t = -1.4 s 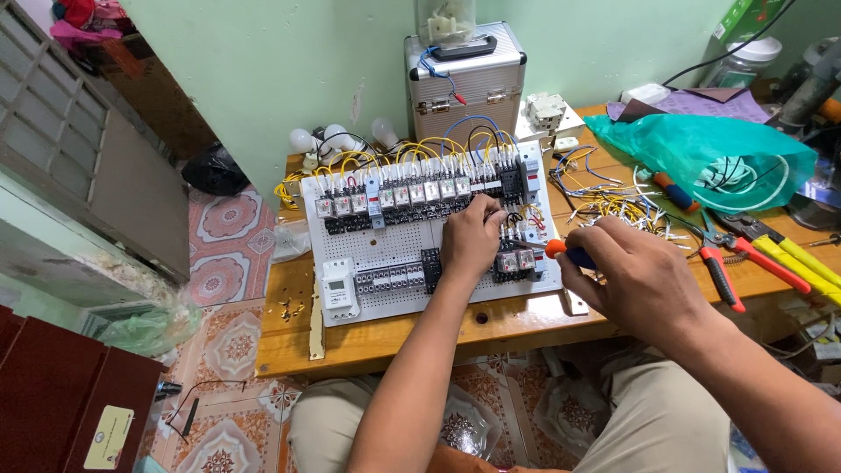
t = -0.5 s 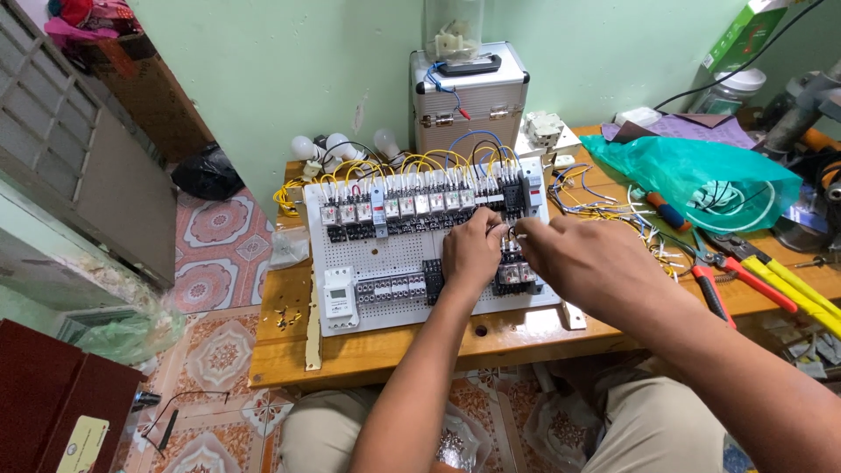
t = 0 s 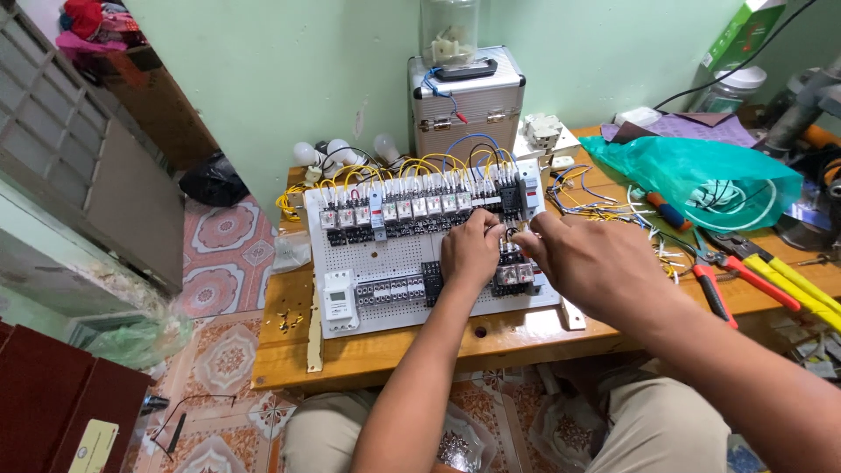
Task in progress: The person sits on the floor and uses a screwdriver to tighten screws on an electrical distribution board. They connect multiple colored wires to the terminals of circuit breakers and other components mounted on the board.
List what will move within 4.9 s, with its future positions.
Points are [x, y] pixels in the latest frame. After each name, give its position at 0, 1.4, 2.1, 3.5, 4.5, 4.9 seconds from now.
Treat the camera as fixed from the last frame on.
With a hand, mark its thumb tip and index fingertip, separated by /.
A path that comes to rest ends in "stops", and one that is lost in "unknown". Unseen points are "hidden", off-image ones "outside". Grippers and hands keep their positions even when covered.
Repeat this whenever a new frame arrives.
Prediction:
orange and blue screwdriver: [527, 239] [529, 252] [531, 251] [725, 362] [697, 381] [609, 283]
right hand: [529, 238]/[546, 240] [539, 259]/[539, 244] [532, 271]/[536, 244] [764, 362]/[762, 361] [736, 394]/[728, 386] [619, 290]/[636, 283]

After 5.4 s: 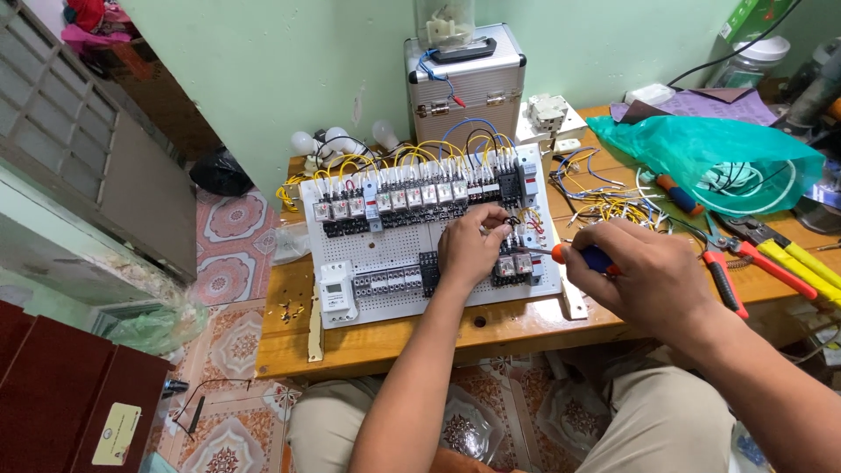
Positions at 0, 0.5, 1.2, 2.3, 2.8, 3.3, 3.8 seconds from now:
orange and blue screwdriver: [561, 254] [555, 256] [545, 244] [532, 248] [534, 245] stops
right hand: [564, 247]/[584, 256] [555, 254]/[568, 246] [522, 237]/[557, 240] [535, 252]/[535, 242] [548, 262]/[539, 251] [537, 252]/[550, 237] [537, 245]/[544, 233]

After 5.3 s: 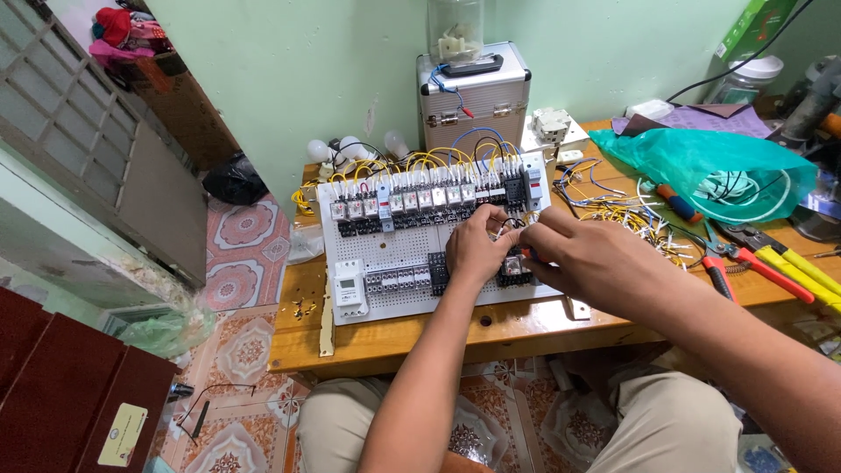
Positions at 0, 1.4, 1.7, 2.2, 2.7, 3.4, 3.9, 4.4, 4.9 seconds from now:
orange and blue screwdriver: [527, 252] [537, 200] [537, 192] [526, 202] [520, 196] [528, 201] stops
left hand: [519, 236]/[506, 223] [511, 230]/[507, 223] [510, 232]/[508, 222] [508, 231]/[508, 227] [506, 233]/[506, 227] [514, 225]/[509, 227] [509, 234]/[509, 228] [508, 238]/[511, 234] [493, 225]/[500, 223]
right hand: [528, 260]/[540, 249] [540, 195]/[545, 189] [531, 197]/[550, 174] [530, 206]/[536, 204] [522, 184]/[515, 172] [535, 207]/[522, 192] [535, 204]/[519, 192] [535, 203]/[522, 187] [526, 207]/[528, 183]

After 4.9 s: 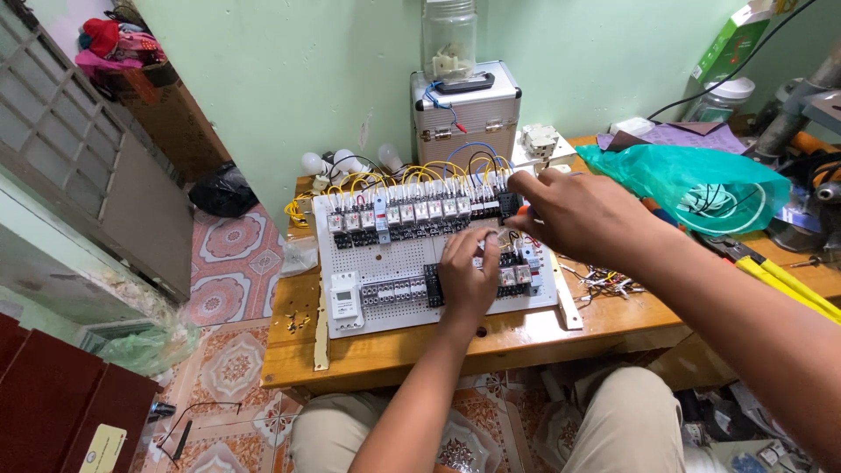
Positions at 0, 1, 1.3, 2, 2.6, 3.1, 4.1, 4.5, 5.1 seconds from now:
orange and blue screwdriver: [524, 212] [527, 211] [531, 211] [527, 210] [681, 242] [747, 426] [565, 261] [557, 256] [574, 268]
left hand: [488, 235]/[495, 233] [523, 285]/[526, 279] [523, 284]/[526, 279] [523, 284]/[527, 278] [543, 267]/[543, 261] [642, 267]/[628, 256] [516, 280]/[517, 260] [531, 277]/[524, 259] [591, 263]/[616, 244]
right hand: [521, 217]/[523, 195] [528, 218]/[521, 192] [540, 214]/[523, 191] [533, 210]/[534, 193] [735, 238]/[735, 237] [795, 426]/[790, 431] [568, 282]/[584, 256] [557, 275]/[563, 255] [567, 284]/[573, 264]

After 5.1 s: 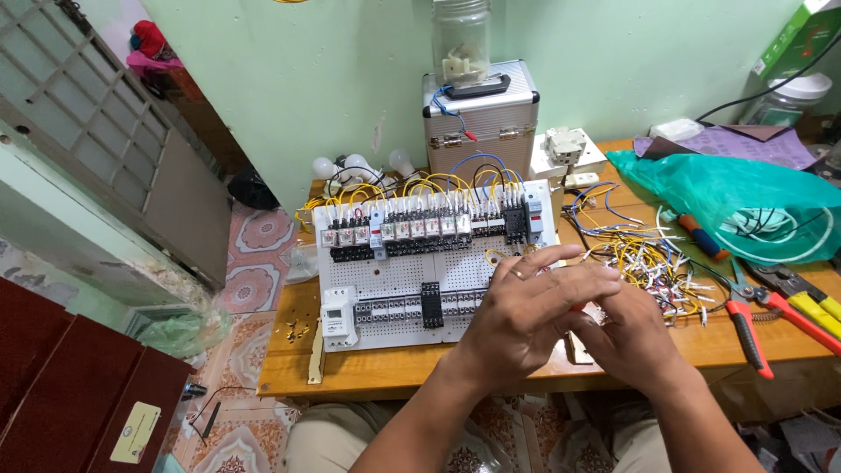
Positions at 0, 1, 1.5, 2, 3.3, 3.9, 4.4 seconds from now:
orange and blue screwdriver: [573, 302] [566, 290] [571, 284] [564, 281] [555, 276] [548, 275] [555, 247]
short yellow wire: [495, 255] [495, 255] [495, 255] hidden hidden [525, 254] [517, 252]
left hand: [581, 307]/[611, 287] [578, 300]/[588, 278] [580, 304]/[603, 268] [577, 282]/[553, 265] [556, 287]/[544, 259] [521, 267]/[516, 264] [511, 255]/[512, 252]
right hand: [571, 314]/[580, 292] [551, 295]/[551, 300] [568, 290]/[562, 285] [550, 292]/[558, 258] [546, 275]/[565, 255] [549, 284]/[558, 264] [563, 247]/[565, 234]

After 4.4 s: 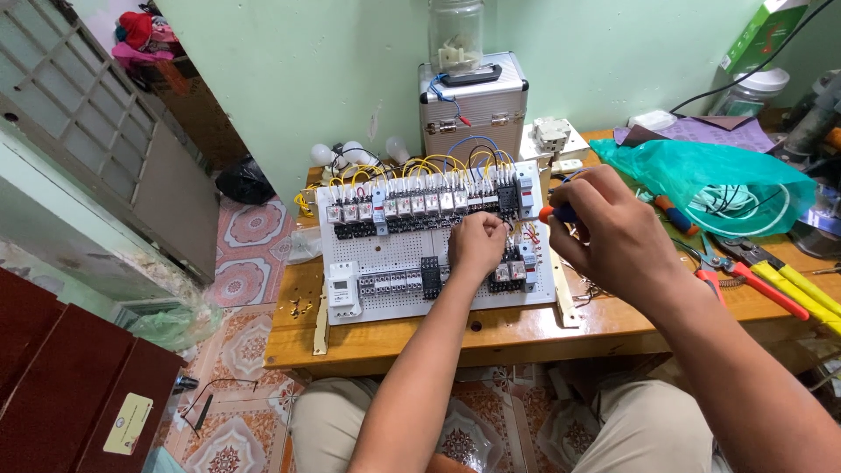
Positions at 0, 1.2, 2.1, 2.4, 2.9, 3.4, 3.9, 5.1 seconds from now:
orange and blue screwdriver: [548, 214] [528, 208] [521, 207] [507, 218] [510, 206] [520, 206] [517, 206] [525, 209]
right hand: [554, 214]/[557, 201] [534, 209]/[536, 200] [519, 203]/[524, 197] [495, 229]/[500, 217] [514, 210]/[508, 202] [521, 211]/[519, 200] [523, 210]/[521, 191] [526, 223]/[521, 195]

